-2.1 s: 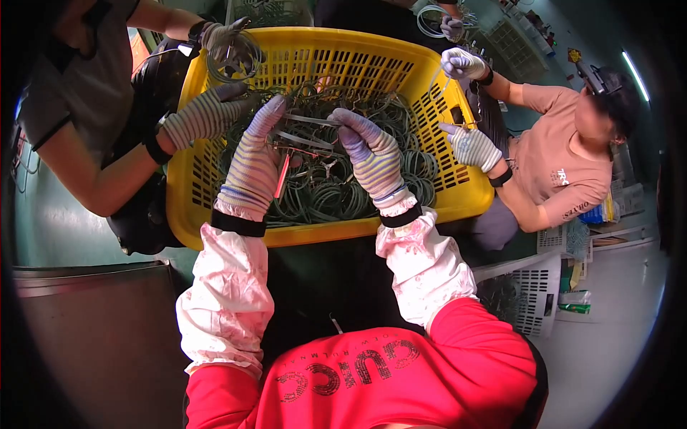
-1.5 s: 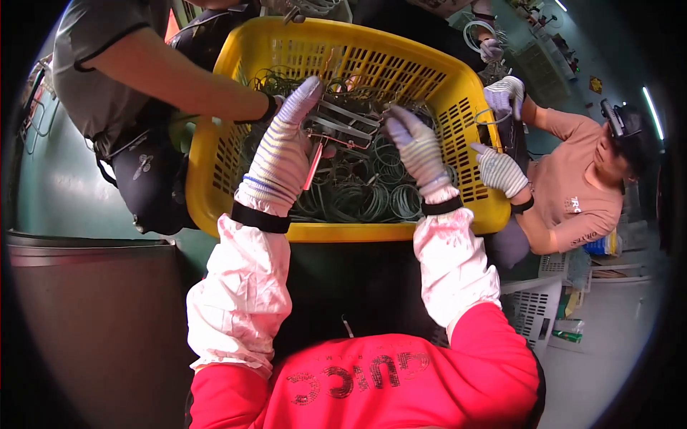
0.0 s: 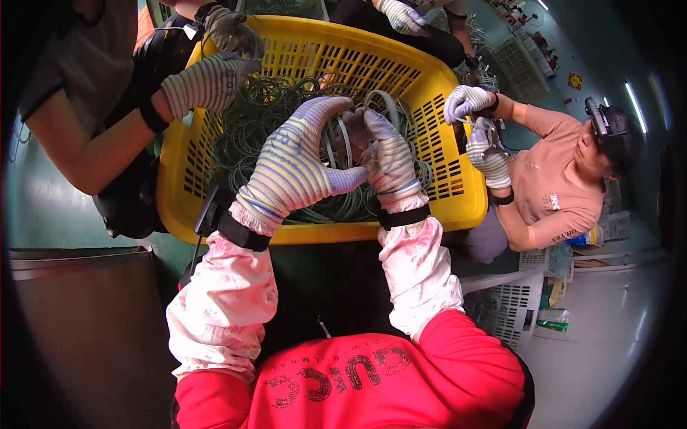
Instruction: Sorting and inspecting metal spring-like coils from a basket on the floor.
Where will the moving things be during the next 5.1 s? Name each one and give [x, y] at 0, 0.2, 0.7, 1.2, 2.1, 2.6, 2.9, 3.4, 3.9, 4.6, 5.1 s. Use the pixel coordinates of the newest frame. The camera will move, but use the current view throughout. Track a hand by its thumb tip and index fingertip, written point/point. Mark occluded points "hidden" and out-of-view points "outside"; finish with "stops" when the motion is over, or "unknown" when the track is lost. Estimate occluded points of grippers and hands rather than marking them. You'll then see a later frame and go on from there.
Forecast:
three-pronged metal rack with stacked rings: [341, 145] [339, 141] [328, 144] [316, 135] [304, 131] [326, 121] [305, 132] [308, 124] [310, 121] [315, 128] [346, 135]
grey-green ring: [382, 113] [352, 133] [336, 143] [326, 108] [312, 107] [339, 103] [317, 110] [319, 107] [321, 102] [323, 109] hidden
left hand: [357, 172]/[346, 103] [358, 169]/[339, 96] [356, 175]/[332, 111] [303, 104]/[305, 94] [278, 97]/[290, 96] [294, 94]/[300, 86] [291, 97]/[293, 88] [302, 92]/[299, 82] [298, 89]/[299, 79] [312, 102]/[290, 81] [365, 166]/[346, 101]
right hand: [372, 112]/[358, 112] [356, 119]/[349, 117] [337, 134]/[332, 133] [378, 120]/[371, 93] [328, 159]/[328, 155] [347, 192]/[353, 193] [348, 188]/[349, 190] [351, 189]/[352, 195] [342, 156]/[343, 154] [377, 117]/[370, 115] [375, 112]/[362, 110]

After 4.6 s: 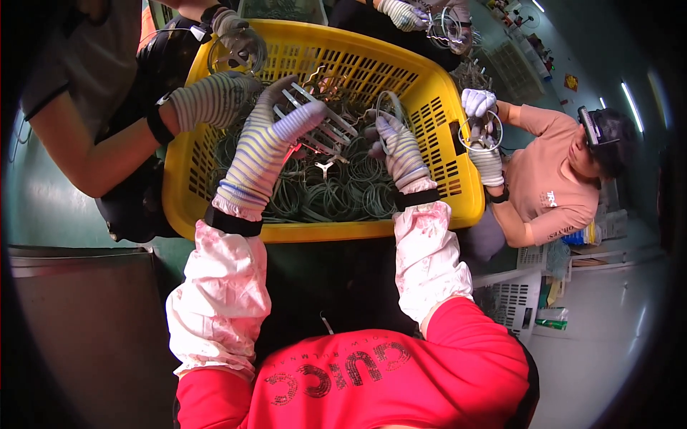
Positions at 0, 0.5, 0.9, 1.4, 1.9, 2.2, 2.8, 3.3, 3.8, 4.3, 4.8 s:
three-pronged metal rack with stacked rings: [321, 131] [351, 137] [348, 138] [341, 141] [341, 135] [332, 126] [328, 122] [320, 113] [314, 116] [317, 120] [306, 105]
grey-green ring: [390, 110] [395, 116] [376, 133] [364, 138] [357, 129] [343, 110] [342, 100] [331, 90] [323, 94] [327, 100] [311, 83]
left hand: [320, 106]/[297, 85] [369, 167]/[351, 105] [370, 166]/[349, 108] [363, 167]/[345, 107] [357, 145]/[332, 98] [326, 108]/[314, 91] [326, 102]/[308, 85] [317, 93]/[299, 74] [296, 94]/[294, 77] [293, 99]/[294, 88] [273, 87]/[291, 90]
right hand: [379, 120]/[371, 118] [377, 115]/[365, 113] [366, 118]/[357, 113] [350, 129]/[346, 122] [384, 110]/[372, 108] [380, 118]/[365, 115] [339, 200]/[343, 200] [337, 146]/[340, 142] [357, 134]/[358, 123] [354, 147]/[352, 139] [339, 180]/[339, 171]

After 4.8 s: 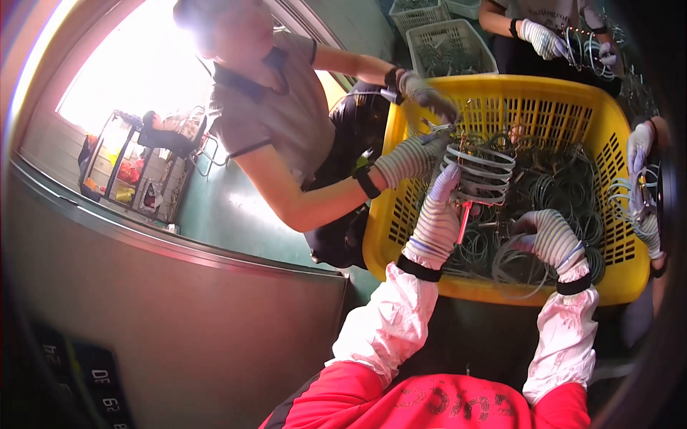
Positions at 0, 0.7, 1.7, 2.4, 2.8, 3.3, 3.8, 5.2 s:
three-pronged metal rack with stacked rings: [480, 179] [470, 187] [512, 213] [517, 211] [523, 211] [520, 214] [516, 215] [495, 184]
grey-green ring: [520, 268] [531, 182] [536, 197] [538, 200] [540, 203] [539, 203] [531, 205] [501, 152]
left hand: [449, 166]/[468, 163] [441, 179]/[449, 169] [522, 243]/[510, 178] [531, 237]/[516, 179] [534, 236]/[519, 181] [530, 232]/[517, 181] [519, 221]/[510, 181] [446, 167]/[484, 160]
right hand: [515, 244]/[518, 234] [558, 166]/[549, 164] [538, 184]/[522, 181] [527, 195]/[524, 187] [532, 202]/[527, 184] [536, 197]/[529, 178] [533, 194]/[527, 182] [483, 256]/[476, 244]

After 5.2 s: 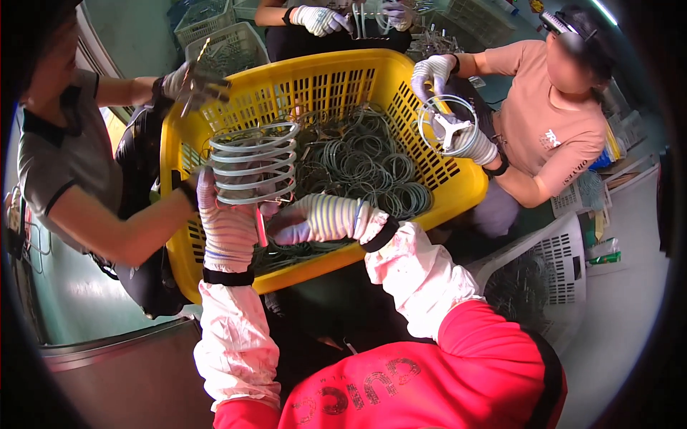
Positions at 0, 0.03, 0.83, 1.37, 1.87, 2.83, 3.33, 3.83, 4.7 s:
three-pronged metal rack with stacked rings: [253, 168] [254, 168] [262, 164] [317, 122] [609, 230] [543, 320] [535, 316] [535, 316] hidden
grey-green ring: [254, 136] [254, 136] [260, 128] [330, 81] hidden hidden hidden hidden hidden
left hand: [201, 172]/[240, 151] [201, 172]/[240, 150] [213, 170]/[252, 161] [278, 189]/[286, 187] [306, 263]/[309, 242] [274, 243]/[279, 229] [298, 259]/[299, 246] [301, 262]/[298, 249] [349, 269]/[352, 230]
right hand: [279, 240]/[271, 232] [276, 243]/[270, 236] [269, 245]/[274, 243] [291, 217]/[294, 207] [568, 244]/[558, 238] [525, 315]/[520, 317] [525, 318]/[516, 321] [607, 214]/[602, 211] [251, 169]/[249, 159]

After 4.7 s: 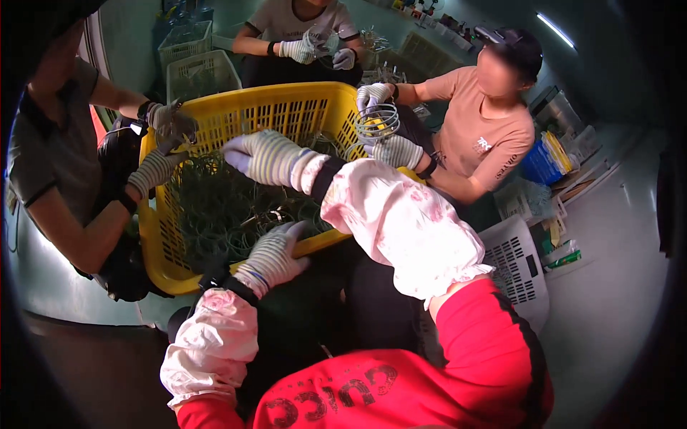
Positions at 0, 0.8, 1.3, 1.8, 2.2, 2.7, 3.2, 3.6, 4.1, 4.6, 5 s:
bare three-pronged metal rack: hidden hidden hidden hidden hidden hidden hidden [278, 194] [272, 185] [266, 165] [249, 176]
left hand: [306, 256]/[308, 222] [368, 275]/[374, 251] [376, 250]/[383, 237] [346, 215]/[353, 208] [322, 187]/[324, 183] [245, 164]/[238, 152] [233, 156]/[230, 147] [218, 157]/[216, 146] [250, 149]/[265, 148] [264, 162]/[230, 131] [208, 149]/[222, 150]
right hand: [229, 158]/[227, 152] [96, 161]/[94, 170] [101, 233]/[101, 242] [123, 224]/[119, 230] [132, 229]/[124, 237] [289, 113]/[284, 115] [293, 201]/[291, 194] [265, 178]/[262, 185] [319, 118]/[282, 117] [247, 180]/[239, 184] [243, 180]/[244, 196]

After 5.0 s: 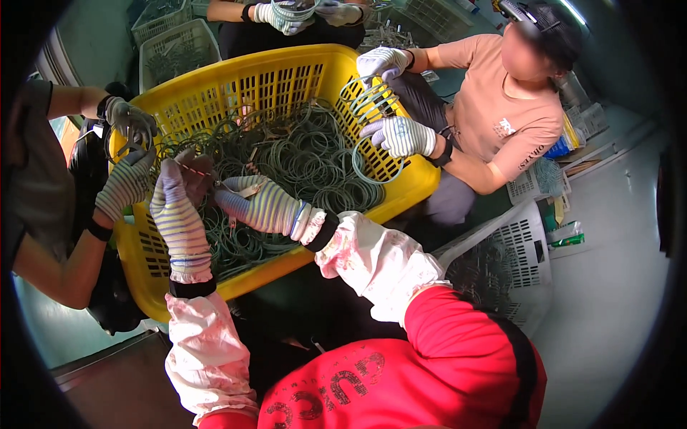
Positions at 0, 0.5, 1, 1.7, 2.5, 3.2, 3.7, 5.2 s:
bare three-pronged metal rack: [223, 184] [212, 188] [223, 178] [262, 166] [251, 177] [244, 186] [236, 195] [231, 173]
left hand: [167, 163]/[188, 154] [150, 163]/[177, 165] [173, 156]/[198, 154] [259, 212]/[249, 158] [257, 185]/[233, 146] [163, 178]/[133, 155] [189, 156]/[199, 160] [190, 156]/[201, 142]
right hand: [217, 192]/[222, 210] [217, 207]/[214, 209] [221, 184]/[224, 192] [252, 144]/[246, 164] [243, 187]/[255, 186] [241, 167]/[239, 180] [230, 192]/[228, 204] [237, 170]/[241, 186]

